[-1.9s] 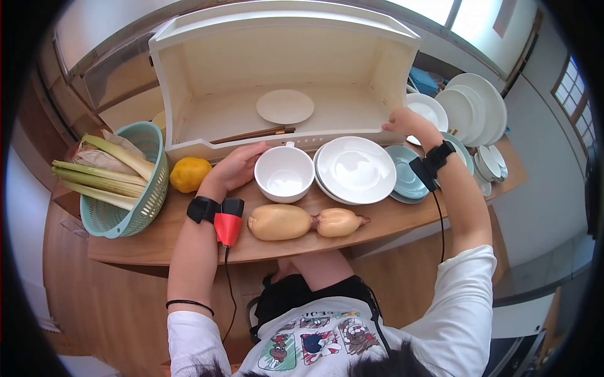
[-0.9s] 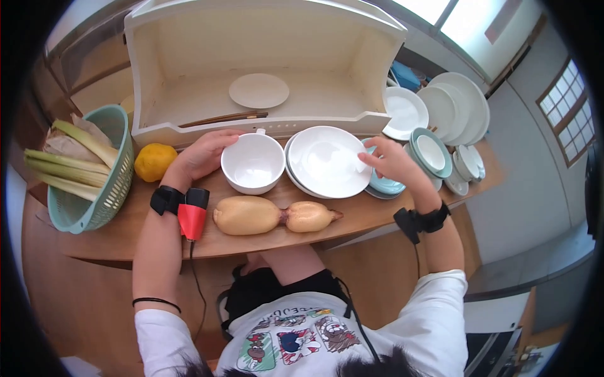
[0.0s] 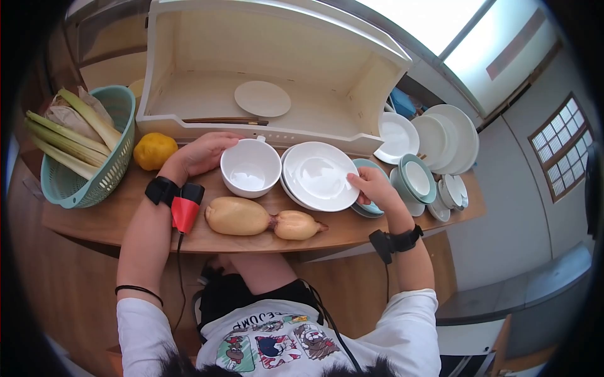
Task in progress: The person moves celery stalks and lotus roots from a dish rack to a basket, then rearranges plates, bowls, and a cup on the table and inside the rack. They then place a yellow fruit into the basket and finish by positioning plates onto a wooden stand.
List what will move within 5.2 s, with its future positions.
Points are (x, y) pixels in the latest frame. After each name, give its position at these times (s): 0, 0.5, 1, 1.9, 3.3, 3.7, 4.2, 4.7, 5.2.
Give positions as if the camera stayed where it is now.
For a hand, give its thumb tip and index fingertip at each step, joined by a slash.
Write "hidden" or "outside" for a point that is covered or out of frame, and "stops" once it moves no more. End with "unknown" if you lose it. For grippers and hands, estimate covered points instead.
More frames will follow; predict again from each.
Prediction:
plain white plate: (322, 176) (355, 128) (327, 104) (334, 111) stops
white plate with thin rim lines: hidden (317, 176) (317, 176) (317, 176) (331, 170) (302, 106) (268, 98) stops
right hand: (349, 175)/(351, 184) (380, 139)/(376, 145) (339, 115)/(336, 112) (352, 125)/(351, 135) (355, 157)/(355, 160) (326, 110)/(323, 113) (288, 102)/(284, 102) (284, 108)/(284, 109) (290, 105)/(291, 111)

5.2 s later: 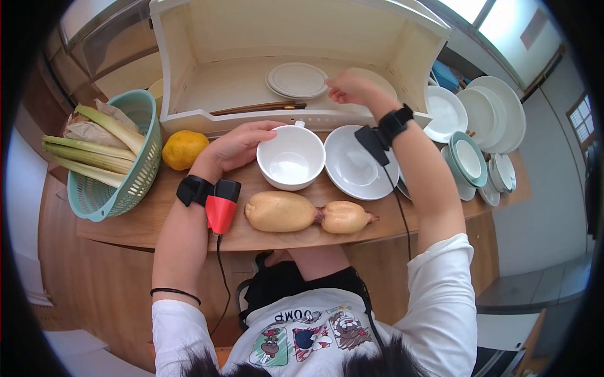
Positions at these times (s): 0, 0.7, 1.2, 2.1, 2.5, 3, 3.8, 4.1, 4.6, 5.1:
shallow white dish: (360, 165) (360, 162) (369, 143) (373, 82) stops
large white cup: (291, 156) (291, 156) (291, 156) (291, 156) (291, 156) (291, 156) (298, 143) (303, 80) (295, 66) (299, 69)
right hand: (327, 84)/(329, 90) (384, 149)/(388, 143) (399, 127)/(400, 136) (393, 94)/(390, 95) (395, 94)/(395, 100) (363, 87)/(363, 98) (325, 142)/(318, 148) (327, 90)/(324, 99) (311, 65)/(310, 72) (318, 69)/(315, 76)

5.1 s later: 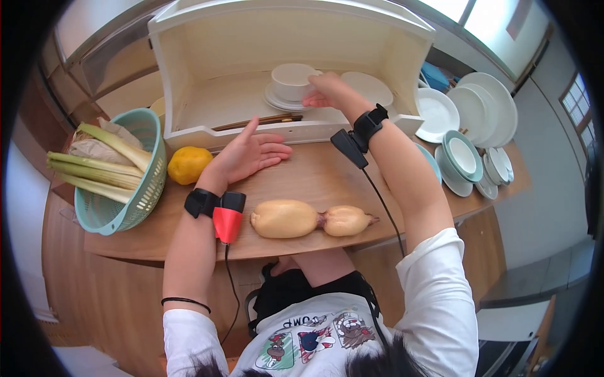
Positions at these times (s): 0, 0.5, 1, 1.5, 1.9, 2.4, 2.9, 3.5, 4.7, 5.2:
lotus root: (310, 220) (310, 220) (310, 220) (313, 201) (322, 166) (316, 153) stops
light blue saucers: (431, 163) (431, 163) (431, 163) (431, 163) (431, 163) (431, 163) (431, 163) (413, 168) (365, 184) (366, 184)
silver-rimmed plate: (400, 187) (400, 187) (400, 187) (400, 187) (400, 187) (400, 187) (400, 187) (395, 188) (342, 218) (353, 187)
left hand: (257, 116)/(287, 141) (261, 118)/(289, 141) (262, 120)/(290, 142) (269, 133)/(287, 146) (271, 149)/(283, 150) (291, 180)/(307, 179) (293, 174)/(308, 163) (295, 173)/(300, 183) (295, 173)/(307, 171) (295, 174)/(307, 172)
right hand: (312, 81)/(309, 88) (430, 163)/(438, 166) (430, 176)/(443, 169) (343, 222)/(346, 191) (345, 189)/(353, 160) (344, 188)/(350, 159) (371, 190)/(373, 169) (429, 177)/(436, 170) (384, 186)/(390, 175) (385, 184)/(386, 179)

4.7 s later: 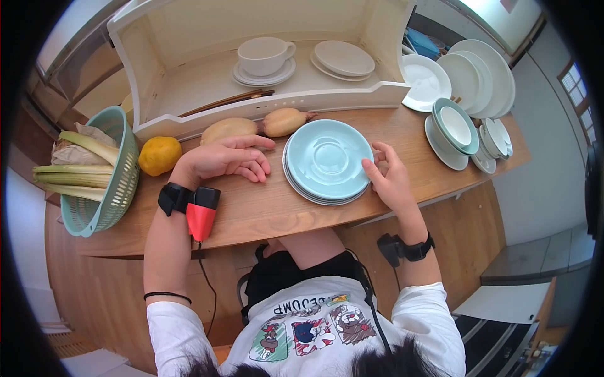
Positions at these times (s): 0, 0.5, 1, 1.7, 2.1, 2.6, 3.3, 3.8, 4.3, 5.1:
shallow white dish: (344, 57) (344, 57) (344, 57) (344, 57) (344, 57) (344, 57) (344, 57) (344, 57) (344, 57) (339, 69)
light blue saucers: (329, 159) (334, 159) (341, 162) (357, 48) (348, 55) (343, 56) (341, 56) (341, 56) (345, 57) (347, 58)
silver-rimmed plate: (315, 198) (327, 164) stops
right hand: (363, 160)/(371, 148) (365, 158)/(367, 152) (375, 159)/(372, 157) (383, 57)/(380, 62) (371, 58)/(367, 58) (365, 62)/(371, 71) (371, 64)/(366, 70) (372, 64)/(366, 69) (366, 65)/(365, 72) (364, 65)/(364, 69)

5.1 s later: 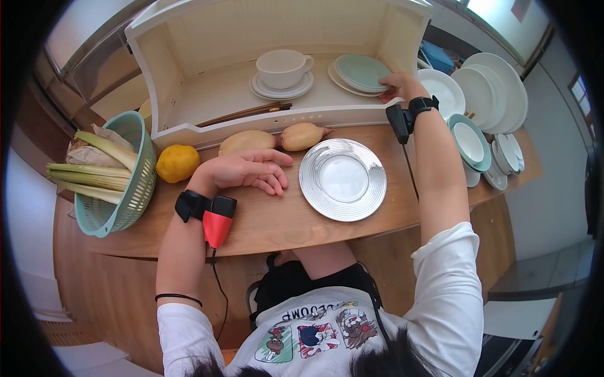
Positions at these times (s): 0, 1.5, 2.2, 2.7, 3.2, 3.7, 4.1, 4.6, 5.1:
silver-rimmed plate: (343, 179) (343, 179) (343, 179) (337, 184) (339, 182) (366, 81) (366, 71) stops
right hand: (380, 80)/(380, 83) (380, 80)/(386, 87) (382, 158)/(391, 153) (371, 176)/(368, 183) (378, 176)/(372, 182) (402, 92)/(398, 97) (391, 77)/(391, 72) (387, 83)/(390, 87) (396, 79)/(401, 83)

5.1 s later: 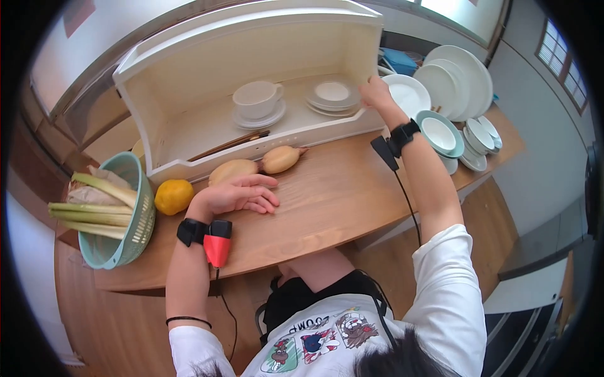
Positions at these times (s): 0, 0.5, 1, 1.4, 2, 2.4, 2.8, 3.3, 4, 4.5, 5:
stack of teal and white bowls: (440, 135) (438, 135) (438, 137) (434, 134) (347, 173) (320, 183) stops
white oval plate: (448, 164) (448, 164) (448, 164) (448, 164) (448, 164) (448, 164) (448, 164) (429, 153) (307, 154) (163, 138) (166, 140)
right hand: (360, 90)/(365, 93) (465, 147)/(473, 153) (452, 153)/(445, 147) (449, 153)/(441, 146) (380, 184)/(365, 175) (357, 189)/(344, 180) (426, 168)/(415, 170) (439, 163)/(430, 162) (416, 150)/(410, 154) (209, 124)/(207, 130) (195, 128)/(190, 132)

